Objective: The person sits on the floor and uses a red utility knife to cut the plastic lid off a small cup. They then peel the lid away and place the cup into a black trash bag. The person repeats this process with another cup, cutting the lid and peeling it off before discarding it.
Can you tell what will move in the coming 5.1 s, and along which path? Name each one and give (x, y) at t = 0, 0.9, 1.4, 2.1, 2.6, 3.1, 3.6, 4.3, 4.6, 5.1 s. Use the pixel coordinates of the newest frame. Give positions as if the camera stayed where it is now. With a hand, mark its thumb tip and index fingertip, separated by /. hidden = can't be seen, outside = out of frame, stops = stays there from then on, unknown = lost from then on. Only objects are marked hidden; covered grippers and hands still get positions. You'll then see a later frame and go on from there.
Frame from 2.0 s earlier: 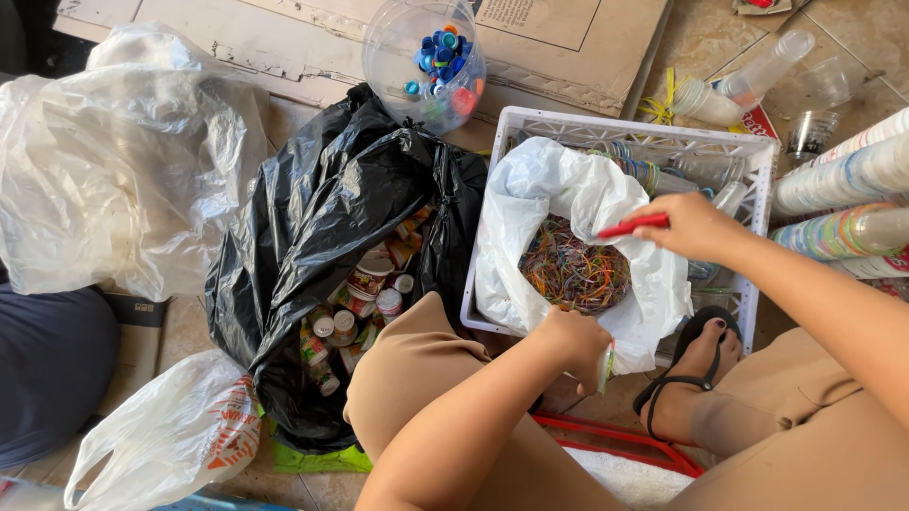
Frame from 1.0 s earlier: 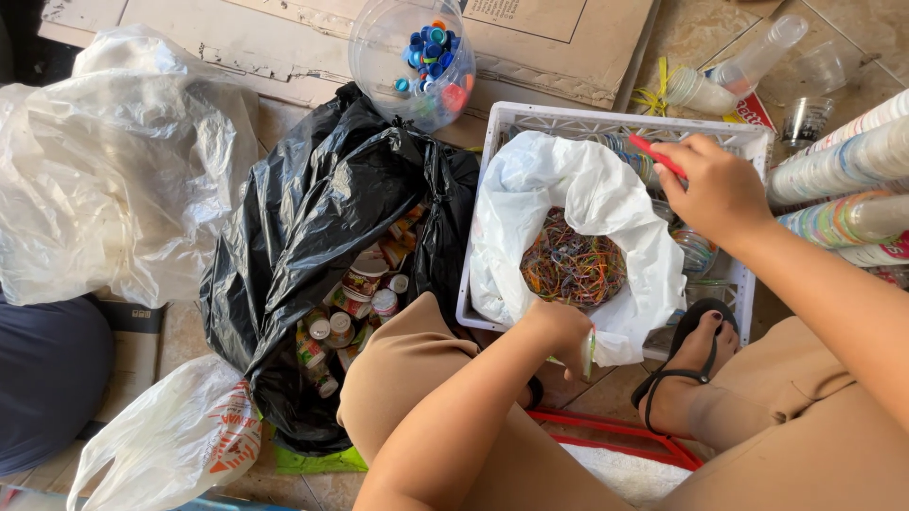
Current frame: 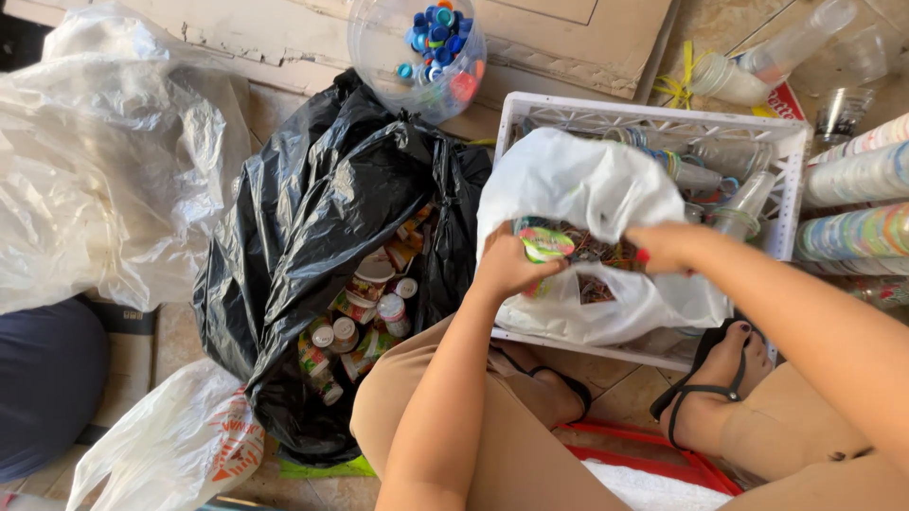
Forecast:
red utility knife: (643, 255) (793, 250) (751, 284) (805, 234) outside (696, 386) (654, 394) (684, 381) (694, 376) (667, 375)
small plastic cup with green lid: (543, 253) (547, 358) (543, 408) (476, 247) (574, 314) (593, 335) (607, 344) (612, 347) (607, 321) (614, 329)
white plastic bag of colorful trimmings: (594, 238) (592, 218) (569, 225) (564, 219) (567, 226) stops
left hand: (575, 269)/(534, 235) (581, 381)/(563, 354) (571, 449)/(554, 405) (509, 252)/(453, 225) (583, 329)/(574, 284) (605, 374)/(596, 304) (625, 393)/(616, 316) (632, 396)/(620, 318) (610, 331)/(618, 295) (610, 365)/(615, 297)
right hand: (655, 278)/(638, 249) (700, 262)/(662, 177) (680, 316)/(638, 312) (803, 231)/(817, 199) outside (677, 400)/(673, 359) (627, 417)/(617, 379) (661, 407)/(647, 372) (665, 385)/(680, 364) (664, 387)/(665, 363)

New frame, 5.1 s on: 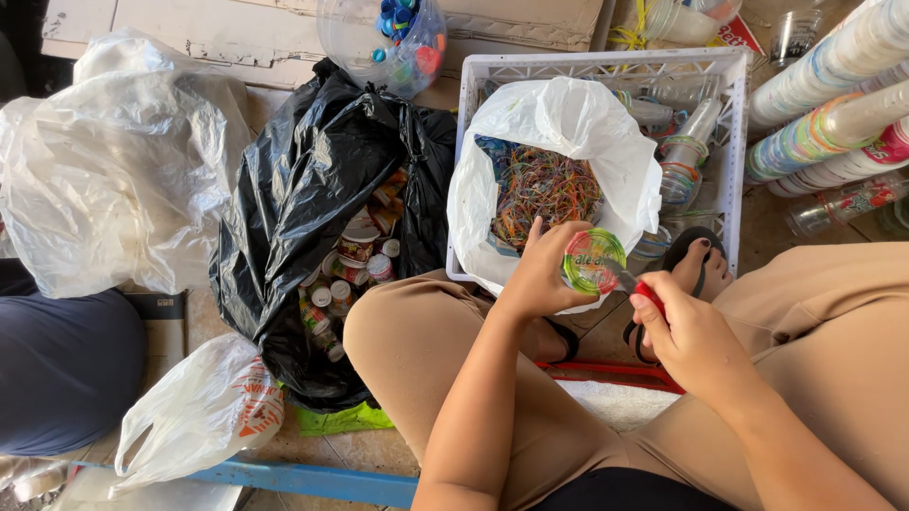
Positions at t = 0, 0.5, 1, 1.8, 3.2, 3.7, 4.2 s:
red utility knife: (643, 294) (640, 283) (621, 283) (614, 286) (665, 256) (663, 253) (708, 241)
small plastic cup with green lid: (592, 261) (600, 270) (591, 269) (580, 264) (618, 284) (620, 285) (605, 275)
left hand: (593, 296)/(590, 231) (599, 303)/(607, 243) (603, 301)/(605, 239) (591, 294)/(592, 239) (631, 321)/(625, 247) (637, 325)/(631, 261) (612, 294)/(618, 248)
right hand: (640, 303)/(642, 284) (640, 297)/(639, 270) (623, 289)/(620, 268) (623, 298)/(620, 288) (623, 275)/(634, 254) (629, 277)/(641, 266) (656, 258)/(669, 238)

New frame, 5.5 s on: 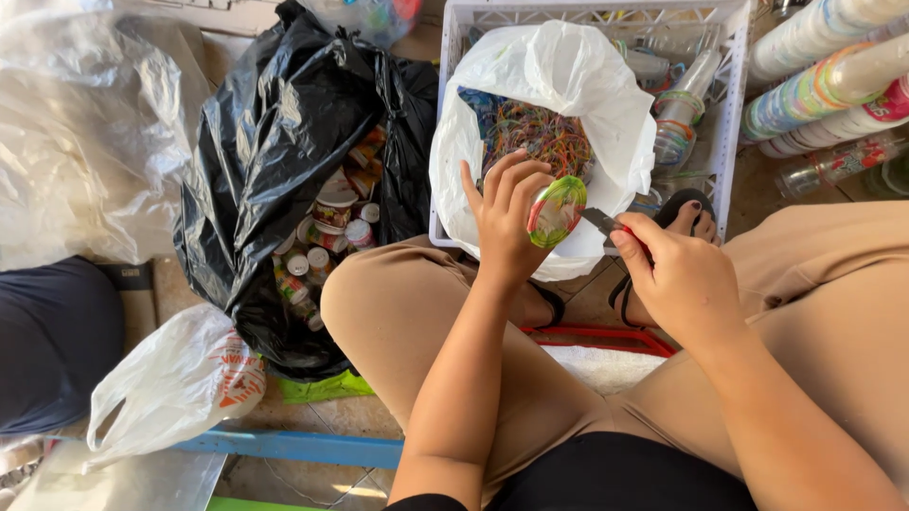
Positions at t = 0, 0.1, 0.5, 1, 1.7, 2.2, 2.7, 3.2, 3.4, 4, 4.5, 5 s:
red utility knife: (625, 236) (625, 237) (654, 232) (638, 252) (626, 254) (624, 260) (655, 234) (641, 265) (638, 269) (755, 236) (645, 240) (604, 252)
small plastic cup with green lid: (554, 212) (558, 212) (564, 217) (562, 220) (562, 227) (570, 228) (568, 215) (575, 233) (573, 240) (571, 155) (539, 235) (502, 248)
left hand: (568, 208)/(551, 179) (572, 209)/(555, 179) (579, 230)/(564, 186) (571, 244)/(571, 195) (563, 250)/(571, 200) (569, 250)/(588, 206) (578, 241)/(577, 183) (606, 245)/(592, 191) (605, 250)/(591, 195) (518, 174)/(567, 156) (516, 230)/(535, 218) (501, 246)/(507, 234)
right hand: (619, 238)/(625, 225) (618, 237)/(624, 224) (620, 235)/(638, 200) (631, 253)/(634, 244) (620, 254)/(624, 243) (613, 259)/(616, 256) (632, 237)/(634, 226) (606, 231)/(610, 214) (599, 244)/(609, 222) (681, 242)/(726, 196) (605, 247)/(619, 223) (601, 267)/(591, 239)

